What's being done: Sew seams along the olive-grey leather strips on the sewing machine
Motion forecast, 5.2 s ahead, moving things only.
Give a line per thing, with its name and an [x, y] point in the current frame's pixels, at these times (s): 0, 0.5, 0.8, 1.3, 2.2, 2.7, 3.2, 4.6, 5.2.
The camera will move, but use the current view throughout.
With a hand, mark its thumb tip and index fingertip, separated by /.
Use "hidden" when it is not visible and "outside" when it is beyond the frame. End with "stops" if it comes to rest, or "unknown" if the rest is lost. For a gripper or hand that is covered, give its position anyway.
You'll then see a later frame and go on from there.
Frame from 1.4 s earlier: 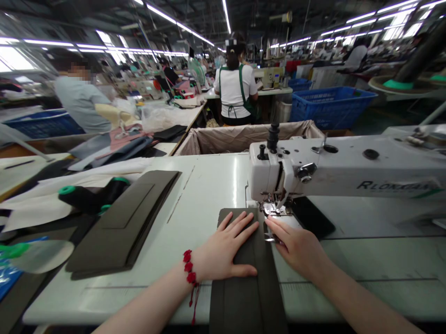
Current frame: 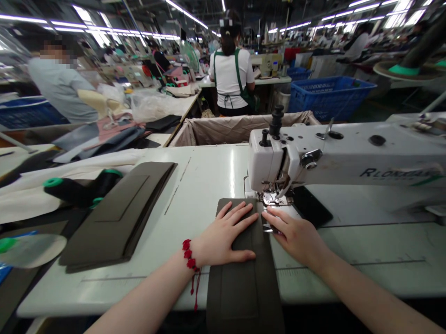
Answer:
olive-grey leather strip: [242, 271] [241, 259] [244, 246] [243, 233] [239, 197] [236, 183] [235, 172] [207, 237] [228, 281]
thread snips: [272, 229] [272, 229] [272, 229] [272, 229] [271, 229] [272, 230] [272, 229] [290, 253] [342, 320]
left hand: [255, 259]/[260, 216] [249, 245]/[266, 240] [255, 260]/[265, 232] [247, 240]/[262, 234] [252, 239]/[262, 231] [248, 226]/[258, 219] [251, 223]/[255, 201] [216, 243]/[220, 222] [242, 289]/[255, 262]
right hand: [278, 230]/[264, 214] [277, 229]/[264, 214] [278, 229]/[264, 214] [277, 229]/[264, 214] [276, 229]/[264, 214] [278, 230]/[265, 215] [277, 229]/[264, 216] [296, 255]/[281, 239] [340, 329]/[337, 332]

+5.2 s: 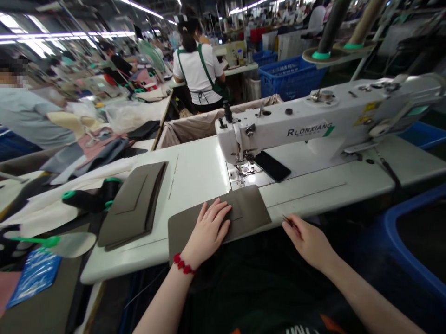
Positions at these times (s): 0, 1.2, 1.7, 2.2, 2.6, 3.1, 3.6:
thread snips: [289, 222] [274, 223] [278, 225] [276, 225] [278, 222] [276, 226] [277, 226]
left hand: [230, 223]/[235, 207] [266, 227]/[265, 233] [263, 223]/[267, 220] [263, 224]/[266, 223] [263, 224]/[265, 223] [264, 223]/[269, 218] [258, 231]/[273, 220]
right hand: [286, 225]/[287, 230] [281, 229]/[283, 235] [279, 231]/[282, 236] [279, 230]/[281, 235] [279, 225]/[277, 234] [278, 232]/[278, 235] [277, 231]/[278, 235]

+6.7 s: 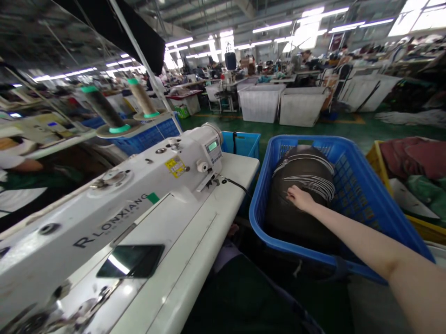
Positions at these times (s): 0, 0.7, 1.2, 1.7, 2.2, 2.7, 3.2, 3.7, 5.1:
olive-grey leather strip: [296, 213] [295, 218] outside outside outside outside hidden hidden outside
thread snips: hidden hidden [189, 325] outside outside outside outside outside outside
right hand: [287, 197]/[288, 194] [284, 193]/[285, 193] outside outside outside outside outside outside outside

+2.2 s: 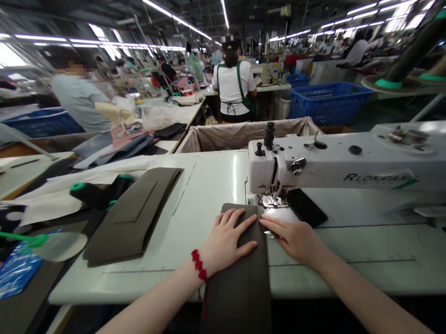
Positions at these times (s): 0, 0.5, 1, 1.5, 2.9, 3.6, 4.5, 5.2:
olive-grey leather strip: [238, 272] [245, 267] hidden hidden [242, 230] [239, 200] [236, 177] [236, 177]

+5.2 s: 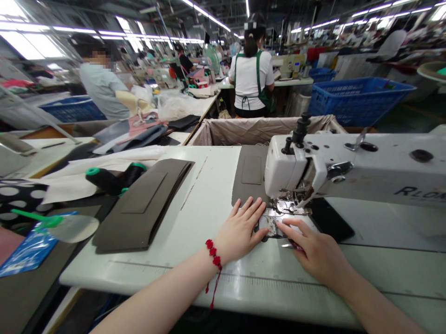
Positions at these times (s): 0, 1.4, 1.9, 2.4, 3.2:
olive-grey leather strip: [250, 175] [228, 245] [233, 285] [241, 292] [238, 294]
thread snips: [291, 245] [291, 243] outside outside outside
left hand: [269, 231]/[268, 205] [243, 224]/[239, 205] [244, 280]/[256, 253] [284, 312]/[296, 277] [239, 279]/[232, 234]
right hand: [299, 244]/[279, 224] [299, 246]/[281, 229] outside outside outside/[333, 321]

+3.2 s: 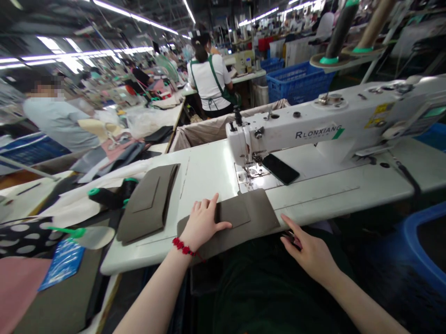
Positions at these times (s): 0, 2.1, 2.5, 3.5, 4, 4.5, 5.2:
olive-grey leather strip: [229, 223] hidden [153, 187] stops
olive-grey leather strip: hidden outside [274, 226] [240, 218] [241, 217] [241, 216] [236, 208]
thread snips: [291, 238] outside [334, 195] [256, 192] stops
right hand: [287, 238]/[285, 218] outside [315, 199]/[317, 202] [261, 191]/[248, 183] stops

